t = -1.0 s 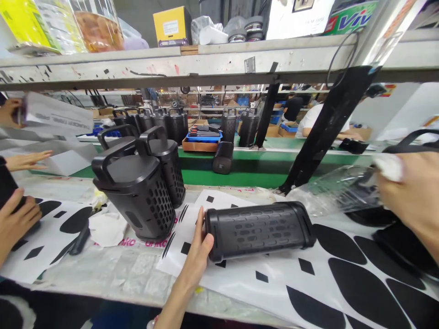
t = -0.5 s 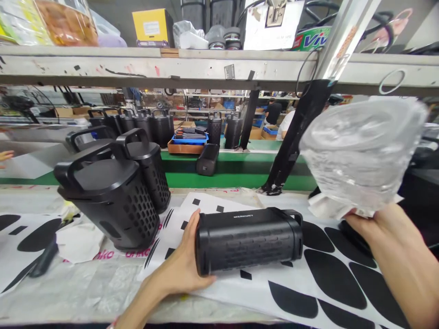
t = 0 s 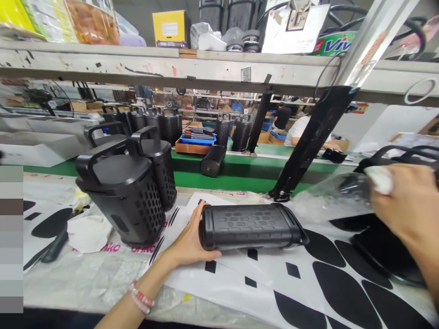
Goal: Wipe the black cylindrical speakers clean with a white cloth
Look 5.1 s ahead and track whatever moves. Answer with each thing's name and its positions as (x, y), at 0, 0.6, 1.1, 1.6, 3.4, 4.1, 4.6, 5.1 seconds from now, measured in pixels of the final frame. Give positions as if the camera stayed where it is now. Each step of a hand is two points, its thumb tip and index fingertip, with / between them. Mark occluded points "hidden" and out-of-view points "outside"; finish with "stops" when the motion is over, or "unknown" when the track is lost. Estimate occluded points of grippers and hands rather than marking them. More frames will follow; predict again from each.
black cylindrical speaker with handle: (251, 228) (253, 227) (253, 228) (250, 232) (256, 241) stops
white cloth: hidden (213, 229) (212, 235) (355, 239) (210, 239) (249, 227) (214, 258) (212, 266)
left hand: (216, 253)/(202, 201) (214, 252)/(204, 203) (211, 246)/(204, 204) (216, 266)/(206, 211) (209, 266)/(200, 215) (213, 274)/(199, 210) unknown

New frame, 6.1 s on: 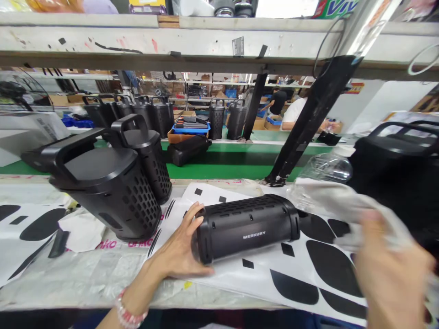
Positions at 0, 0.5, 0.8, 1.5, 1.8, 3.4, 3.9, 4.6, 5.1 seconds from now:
black cylindrical speaker with handle: (247, 228) (241, 234) (254, 234) (250, 245) (248, 243) (298, 291) (326, 271) (253, 238) (226, 239)
white cloth: (350, 208) (298, 222) (215, 237) (309, 257) (309, 222) (425, 250) (428, 238) (300, 179) (319, 207)
left hand: (212, 268)/(204, 217) (209, 273)/(191, 207) (206, 277)/(196, 214) (221, 297)/(193, 223) (222, 287)/(191, 227) unknown
right hand: (349, 218)/(330, 210) (280, 234)/(278, 211) (211, 272)/(196, 232) (312, 232)/(302, 241) (308, 227)/(297, 214) outside/(438, 286) unknown

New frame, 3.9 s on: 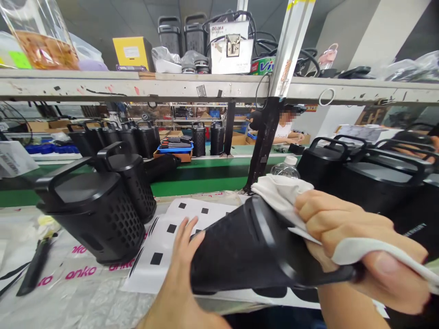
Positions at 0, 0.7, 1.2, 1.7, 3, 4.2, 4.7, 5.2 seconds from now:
black cylindrical speaker with handle: (257, 249) (219, 236) (197, 240) (207, 234) (222, 229) (257, 237) (275, 236) (212, 202)
white cloth: (309, 215) (249, 185) (264, 205) (247, 209) (253, 196) (305, 259) stops
left hand: (227, 296)/(197, 227) (220, 253)/(193, 202) (200, 251)/(183, 218) (212, 248)/(183, 207) (231, 244)/(193, 206) (194, 253)/(199, 239) (162, 211)/(181, 202) (171, 195)/(189, 199)
right hand: (361, 248)/(324, 270) (259, 187)/(251, 206) (280, 188)/(262, 189) (238, 208)/(222, 188) (247, 216)/(226, 195) (337, 203)/(312, 197) unknown

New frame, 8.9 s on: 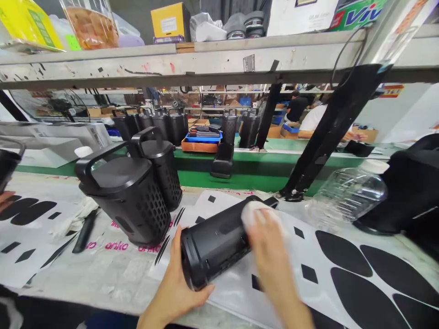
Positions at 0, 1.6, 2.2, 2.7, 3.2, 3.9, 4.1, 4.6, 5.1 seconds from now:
black cylindrical speaker with handle: (225, 241) (229, 249) (241, 246) (242, 248) (243, 251) (233, 256) (242, 257) (239, 247) (240, 252)
white cloth: (259, 218) (261, 230) (296, 231) (263, 231) (332, 239) (314, 263) (319, 254) (293, 238) (266, 229)
left hand: (204, 279)/(175, 228) (211, 282)/(188, 234) (210, 285)/(194, 225) unknown
right hand: (258, 241)/(256, 216) (243, 238)/(243, 217) (292, 243)/(290, 225) (243, 249)/(241, 224) (339, 234)/(323, 230) (323, 251)/(301, 239) (320, 246)/(305, 235) (276, 256)/(279, 229) (263, 246)/(257, 222)

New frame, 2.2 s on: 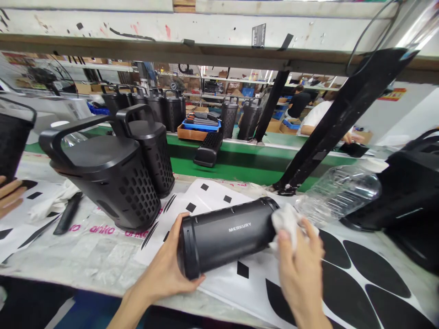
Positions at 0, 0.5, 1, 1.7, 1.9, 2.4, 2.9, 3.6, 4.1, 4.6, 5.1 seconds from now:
black cylindrical speaker with handle: (230, 235) (231, 237) (232, 240) (221, 245) (230, 246) (228, 236) (229, 241) (238, 237) (237, 244) (234, 244) (235, 248)
white cloth: (287, 224) (254, 222) (320, 232) (304, 255) (307, 247) (284, 230) (259, 220) (320, 255) (333, 255) (321, 269) (311, 280)
right hand: (282, 235)/(281, 217) (232, 239)/(232, 215) (329, 229)/(312, 224) (311, 245)/(290, 232) (309, 239)/(294, 228) (264, 247)/(270, 221) (252, 237)/(248, 213) (334, 254)/(319, 251) (342, 249)/(325, 245) (307, 267)/(297, 241) (314, 241)/(299, 241)

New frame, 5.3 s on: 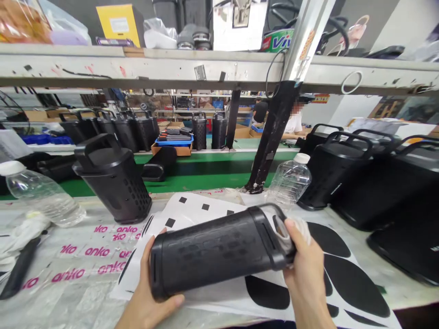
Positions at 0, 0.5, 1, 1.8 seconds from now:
black cylindrical speaker with handle: (219, 252) (221, 266) (197, 253) (190, 222)
white cloth: (292, 232) (282, 225) (278, 239) (235, 207)
left hand: (180, 289)/(148, 237) (201, 310)/(183, 211) (195, 270)/(172, 205) (201, 254)/(149, 231)
right hand: (283, 216)/(278, 218) (262, 223)/(258, 204) (285, 204)/(291, 233) (228, 205)/(211, 194)

